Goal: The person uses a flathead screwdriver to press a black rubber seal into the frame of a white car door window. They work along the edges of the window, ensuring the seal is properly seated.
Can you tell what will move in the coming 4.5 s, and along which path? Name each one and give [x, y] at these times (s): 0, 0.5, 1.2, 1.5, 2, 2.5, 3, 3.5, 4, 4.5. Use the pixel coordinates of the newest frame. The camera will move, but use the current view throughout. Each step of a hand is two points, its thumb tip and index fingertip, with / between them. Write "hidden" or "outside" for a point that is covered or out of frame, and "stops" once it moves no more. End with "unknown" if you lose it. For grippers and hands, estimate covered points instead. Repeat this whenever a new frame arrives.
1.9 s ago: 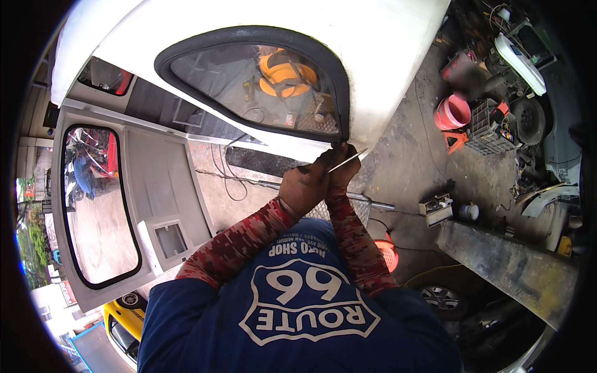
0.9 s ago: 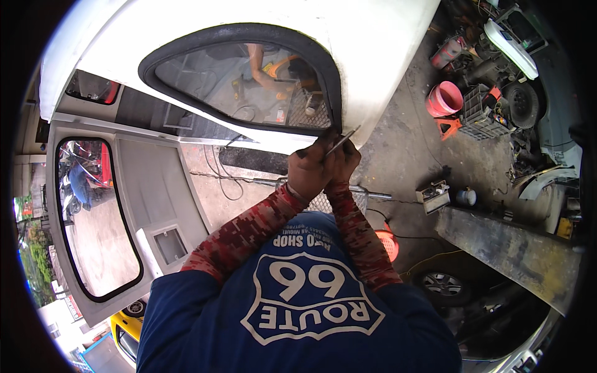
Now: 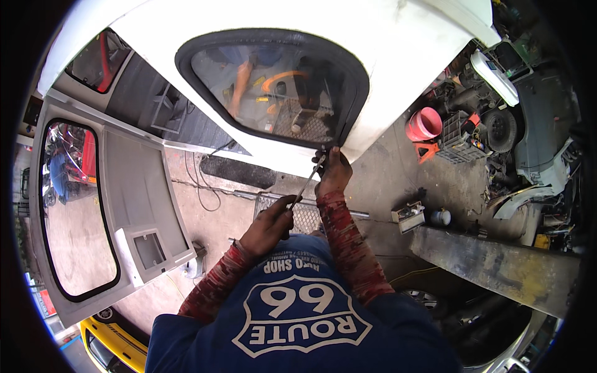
flathead screwdriver: [300, 193] [314, 184] [317, 192] [318, 186] [325, 184] [318, 195] [324, 192] [329, 185] stops
left hand: [293, 210]/[298, 195] [307, 202]/[310, 179] [312, 205]/[317, 188] [310, 199]/[316, 183] [324, 199]/[326, 182] [318, 208]/[317, 184] [324, 204]/[325, 183] [327, 211]/[324, 187] stops
right hand: [336, 143]/[325, 148] [338, 145]/[327, 142] [339, 150]/[325, 149] [339, 145]/[326, 143] [340, 143]/[329, 144] [336, 154]/[328, 150] [338, 152]/[335, 150] [340, 155]/[336, 151] [337, 151]/[332, 151] [334, 153]/[328, 151]

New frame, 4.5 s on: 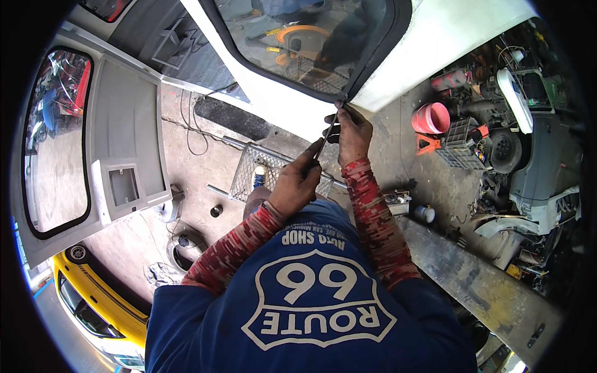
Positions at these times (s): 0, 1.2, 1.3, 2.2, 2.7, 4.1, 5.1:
flathead screwdriver: [324, 143] [317, 145] [314, 144] [324, 132] [312, 137] [315, 135] [314, 121]
left hand: [317, 170]/[319, 142] [309, 168]/[314, 141] [308, 164]/[314, 136] [311, 153]/[320, 126] [303, 154]/[312, 134] [305, 154]/[314, 134] [296, 147]/[307, 118]
right hand: [340, 108]/[333, 106] [350, 101]/[340, 103] [350, 101]/[341, 103] [356, 104]/[342, 105] [354, 107]/[343, 105] [353, 104]/[342, 102] [348, 103]/[340, 98]

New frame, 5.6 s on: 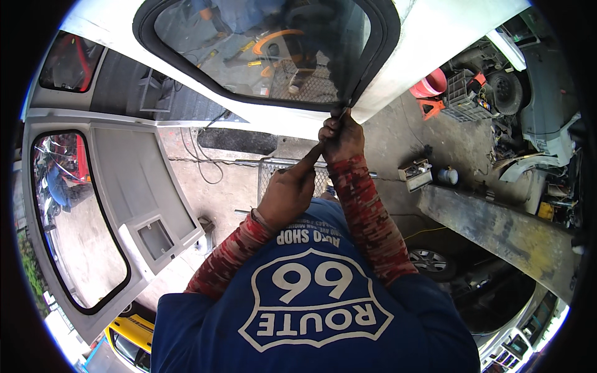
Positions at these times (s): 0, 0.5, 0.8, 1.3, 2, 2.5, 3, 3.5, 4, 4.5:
flathead screwdriver: [324, 145] [328, 148] [325, 153] [329, 153] [325, 114] [324, 110] [304, 136] [308, 130] [303, 129] [352, 154]
left hand: [310, 176]/[318, 143] [321, 175]/[326, 143] [321, 176]/[326, 148] [329, 168]/[332, 145] [305, 125]/[327, 101] [293, 124]/[315, 106] [287, 158]/[302, 133] [293, 153]/[307, 129] [296, 140]/[312, 119] [364, 165]/[368, 144]
right hand: [349, 106]/[341, 106] [350, 108]/[337, 109] [349, 104]/[337, 103] [345, 101]/[334, 103] [343, 104]/[349, 109] [346, 102]/[388, 106] [349, 105]/[386, 109] [349, 105]/[388, 110] [349, 106]/[388, 107] [349, 107]/[391, 106]

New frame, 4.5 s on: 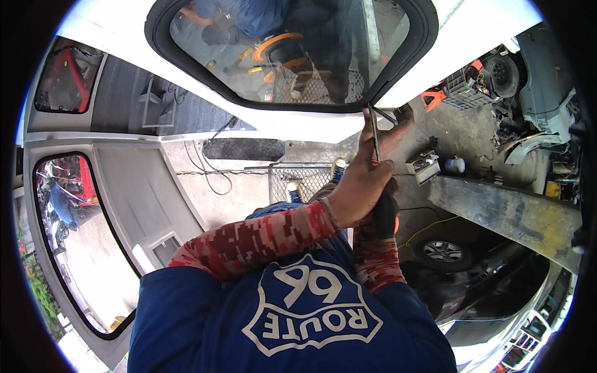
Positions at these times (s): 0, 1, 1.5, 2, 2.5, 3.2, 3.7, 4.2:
flathead screwdriver: [377, 154] [352, 147] [345, 147] [347, 132] [371, 134] [355, 128] stops
left hand: [392, 164]/[390, 142] [352, 159]/[355, 130] [344, 165]/[346, 137] [347, 156]/[351, 125] [373, 145]/[372, 137] [356, 138]/[352, 142] [362, 134]/[364, 148] [358, 133]/[361, 143]
right hand: [366, 107]/[407, 103] [373, 105]/[420, 95] [366, 106]/[419, 92] [368, 105]/[420, 92] [368, 107]/[419, 83] [367, 103]/[417, 82] [368, 104]/[418, 84] [374, 106]/[421, 90]

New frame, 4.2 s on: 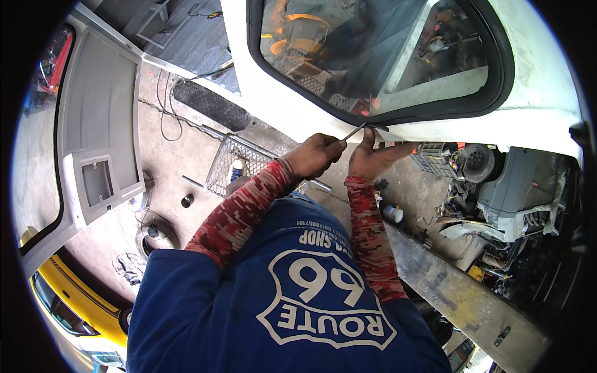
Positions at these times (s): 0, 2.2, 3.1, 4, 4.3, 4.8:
flathead screwdriver: [345, 138] [326, 151] [322, 156] [332, 154] [334, 125] [332, 124]
left hand: [343, 144]/[338, 154] [311, 172]/[321, 150] [314, 172]/[327, 148] [326, 168]/[333, 148] [308, 133]/[334, 115] [302, 140]/[324, 120]
right hand: [369, 128]/[421, 138] [356, 130]/[398, 141] [356, 132]/[344, 121] [347, 119]/[350, 121] [358, 120]/[401, 139] [363, 120]/[401, 140]

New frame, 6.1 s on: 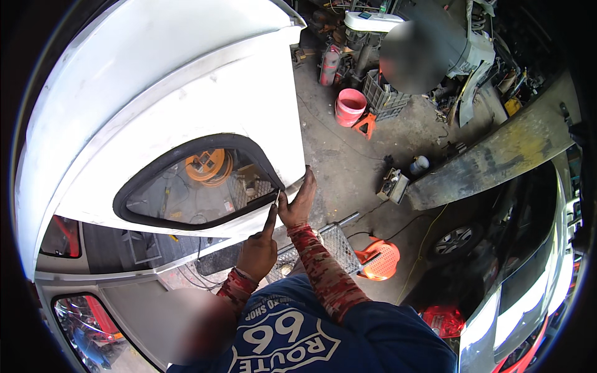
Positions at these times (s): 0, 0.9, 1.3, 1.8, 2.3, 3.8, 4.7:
flathead screwdriver: [274, 213] [265, 217] [267, 227] [272, 222] [272, 228] [286, 214] [283, 222]
left hand: [271, 242]/[269, 206] [264, 239]/[270, 207] [273, 238]/[274, 202] [271, 243]/[268, 215] [273, 238]/[275, 215] [284, 226]/[282, 210] [284, 229]/[280, 205]

